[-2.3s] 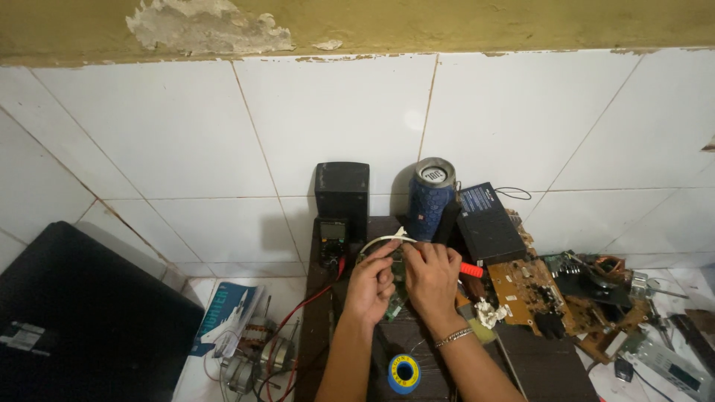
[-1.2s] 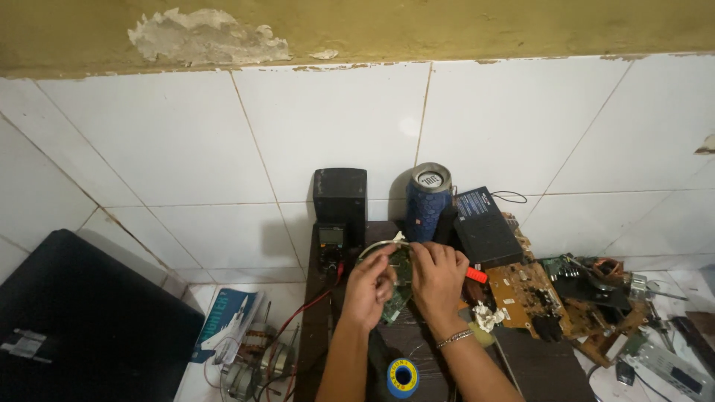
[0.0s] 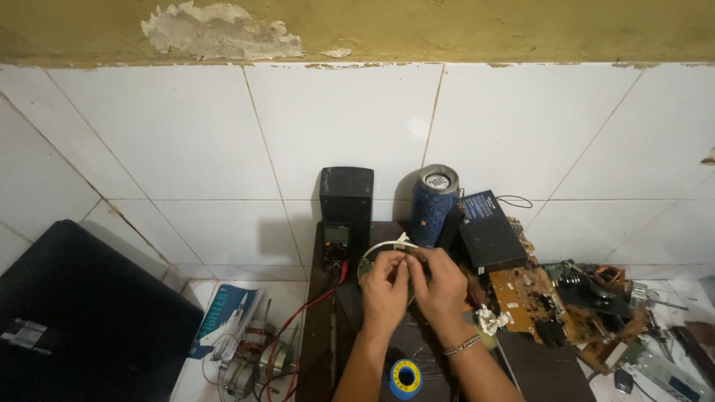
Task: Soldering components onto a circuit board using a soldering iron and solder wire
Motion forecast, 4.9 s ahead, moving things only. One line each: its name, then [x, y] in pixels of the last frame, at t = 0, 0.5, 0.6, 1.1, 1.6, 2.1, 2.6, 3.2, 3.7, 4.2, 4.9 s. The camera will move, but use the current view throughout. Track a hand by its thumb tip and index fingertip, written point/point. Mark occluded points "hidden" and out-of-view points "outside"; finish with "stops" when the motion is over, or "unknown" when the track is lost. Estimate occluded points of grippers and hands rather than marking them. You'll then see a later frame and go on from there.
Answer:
red-handled utility knife: [463, 279] [438, 265] [439, 265] [437, 255] [433, 261] [429, 292] [448, 294] [471, 296] stops
left hand: [406, 261]/[406, 255] [408, 262]/[414, 262] [410, 260]/[417, 261] [403, 260]/[405, 257] [406, 259]/[405, 255] [410, 262]/[417, 268] [400, 256]/[403, 253] stops
right hand: [410, 256]/[411, 254] [417, 254]/[418, 255] [417, 255]/[418, 255] [425, 247]/[424, 251] [414, 254]/[417, 252] [411, 256]/[411, 256] [425, 257]/[426, 250] [411, 261]/[408, 256] stops

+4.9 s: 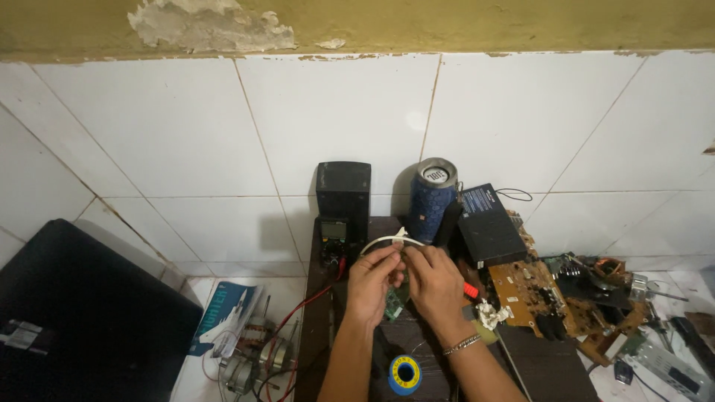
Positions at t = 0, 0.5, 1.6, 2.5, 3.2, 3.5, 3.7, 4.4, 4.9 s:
red-handled utility knife: [469, 289] [470, 291] [468, 290] [468, 291] [468, 290] [474, 295] [474, 298] [444, 325] [423, 343]
left hand: [399, 255]/[399, 246] [400, 260]/[399, 245] [400, 260]/[404, 241] [401, 270]/[405, 245] [400, 278]/[406, 243] [394, 264]/[397, 238] [396, 262]/[402, 249] [366, 307]/[370, 304] [356, 337]/[360, 325]
right hand: [408, 258]/[405, 253] [410, 257]/[407, 252] [409, 261]/[408, 251] [407, 256]/[407, 251] [410, 256]/[410, 246] [427, 250]/[427, 243] [431, 249]/[430, 243] [420, 291]/[426, 293] [407, 359]/[421, 354]

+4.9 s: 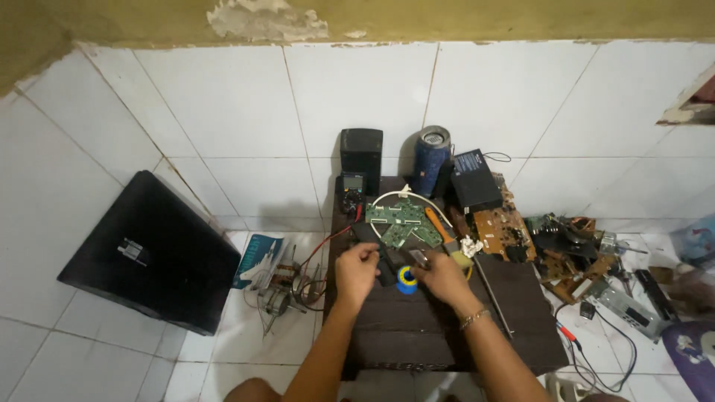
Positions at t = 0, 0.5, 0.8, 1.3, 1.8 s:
red-handled utility knife: [422, 259] [461, 292] [475, 285] [478, 289] [475, 282]
blue and yellow solder spool: [407, 279] [413, 250] stops
left hand: [374, 252]/[376, 245] [398, 247]/[400, 245] [402, 249]/[402, 248] [400, 253]/[399, 255] [399, 256]/[397, 259]
right hand: [410, 268]/[420, 268] [426, 231]/[435, 230] [422, 247]/[424, 244] [425, 251]/[422, 240] [418, 249]/[419, 247]

